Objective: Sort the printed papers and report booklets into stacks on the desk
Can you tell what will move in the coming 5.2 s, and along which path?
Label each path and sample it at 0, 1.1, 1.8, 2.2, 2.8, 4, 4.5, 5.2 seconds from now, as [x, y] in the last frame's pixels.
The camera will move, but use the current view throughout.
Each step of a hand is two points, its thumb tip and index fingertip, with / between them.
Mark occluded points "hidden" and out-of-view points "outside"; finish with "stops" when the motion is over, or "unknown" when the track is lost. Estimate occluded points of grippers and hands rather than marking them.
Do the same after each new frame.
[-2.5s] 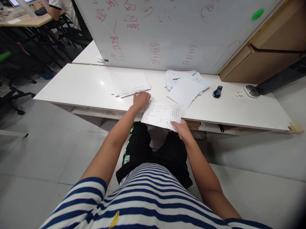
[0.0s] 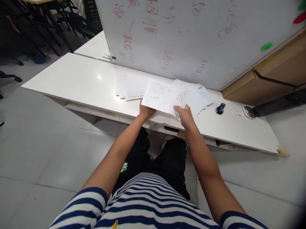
white paper packet with handwriting: [165, 97] [147, 89] stops
report packet with blank white back: [195, 101] [196, 104] [192, 116] [193, 125] [192, 124] [181, 133] [184, 132] [183, 134]
left hand: [157, 105]/[157, 102] [158, 102]/[154, 105] [162, 105]/[159, 102] [174, 121]/[172, 119] [176, 125]/[177, 120] [181, 145]/[178, 136] [162, 121]/[160, 125] [159, 121]/[159, 122]
right hand: [174, 106]/[176, 101] [184, 117]/[187, 113] [192, 127]/[189, 120] [204, 133]/[198, 131] [188, 139]/[186, 130] [184, 139]/[181, 135] [187, 139]/[182, 137] [185, 144]/[182, 140]

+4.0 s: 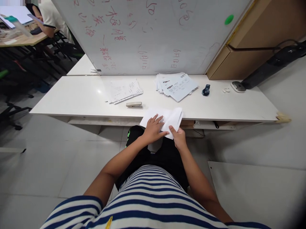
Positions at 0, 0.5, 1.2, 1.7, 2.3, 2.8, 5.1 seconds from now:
report packet with blank white back: [164, 121] [164, 119] [162, 121] [162, 122] [157, 115] [153, 116] [161, 126]
left hand: [168, 133]/[166, 126] [145, 114]/[144, 118] [140, 114]/[142, 116] [160, 135]/[163, 125] [138, 106]/[140, 105] [129, 102]/[131, 101] [137, 101]/[139, 102]
right hand: [170, 127]/[169, 125] [175, 126]/[172, 126] [173, 131]/[171, 129] [170, 130]/[168, 133] [168, 130]/[167, 133] [168, 131]/[166, 133] [172, 129]/[171, 128]

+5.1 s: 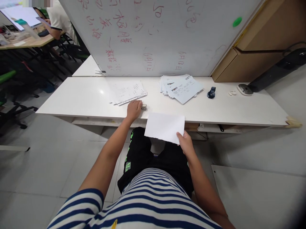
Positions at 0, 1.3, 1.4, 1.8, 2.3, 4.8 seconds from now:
report packet with blank white back: [165, 128] [159, 119] [159, 119] [160, 119] [161, 119] [134, 92]
right hand: [176, 131]/[175, 130] [172, 124]/[172, 123] [172, 124]/[172, 123] [172, 124]/[172, 124] [173, 124]/[173, 124] [177, 102]/[183, 93]

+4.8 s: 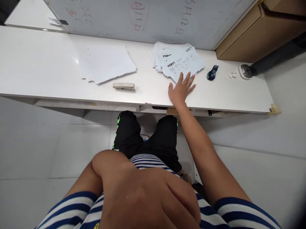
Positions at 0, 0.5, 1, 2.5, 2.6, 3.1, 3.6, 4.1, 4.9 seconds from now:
printed PONY report sheets with tables: [184, 64] [184, 65] [173, 85] [163, 111] [163, 112] [166, 110] [166, 109] [162, 104] [159, 99]
right hand: [171, 83]/[180, 72] [176, 82]/[178, 76] [166, 95]/[163, 93] [172, 122]/[169, 121] [171, 121]/[169, 120] [174, 117]/[170, 121] [175, 120]/[170, 122] [173, 112]/[167, 115] [186, 76]/[182, 76]

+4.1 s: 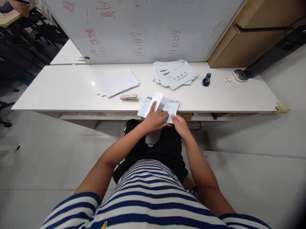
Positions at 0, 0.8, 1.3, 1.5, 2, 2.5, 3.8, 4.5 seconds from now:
printed PONY report sheets with tables: [161, 108] [158, 104] [179, 111] [179, 111] [166, 119] [166, 125] hidden hidden
PONY Testing Report cover sheet: [179, 75] [177, 74] [162, 101] [159, 102] [165, 107] [164, 111] [160, 102] [165, 106]
left hand: [168, 123]/[170, 115] [164, 117]/[170, 112] [147, 121]/[150, 125] [134, 110]/[130, 107] [150, 117]/[147, 110] [153, 114]/[153, 114] [147, 104]/[143, 94] [170, 121]/[167, 112]
right hand: [172, 114]/[168, 118] [181, 84]/[178, 84] [151, 110]/[152, 109] [174, 106]/[174, 104] [185, 111]/[185, 114] [180, 115]/[180, 116] [173, 111]/[171, 110] [176, 117]/[171, 123]

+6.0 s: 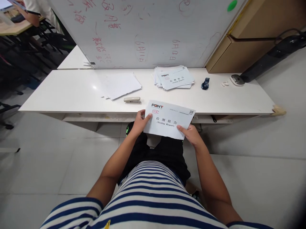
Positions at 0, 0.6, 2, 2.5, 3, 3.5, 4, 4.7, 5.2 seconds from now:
PONY Testing Report cover sheet: [168, 120] [161, 98] [155, 112] [154, 112] [155, 111] [158, 114] [168, 123] [117, 88] [121, 85]
left hand: [149, 114]/[145, 110] [152, 103]/[153, 100] [141, 90]/[140, 88] [141, 93]/[141, 90] [143, 95]/[145, 89] [136, 85]/[139, 85] [134, 99]/[135, 98] stops
right hand: [178, 127]/[176, 124] [170, 101]/[170, 101] [163, 116]/[164, 112] [162, 115]/[163, 112] [162, 115]/[163, 112] [165, 117]/[166, 114] [178, 127]/[178, 121] [128, 88]/[129, 85] [140, 84]/[140, 80]

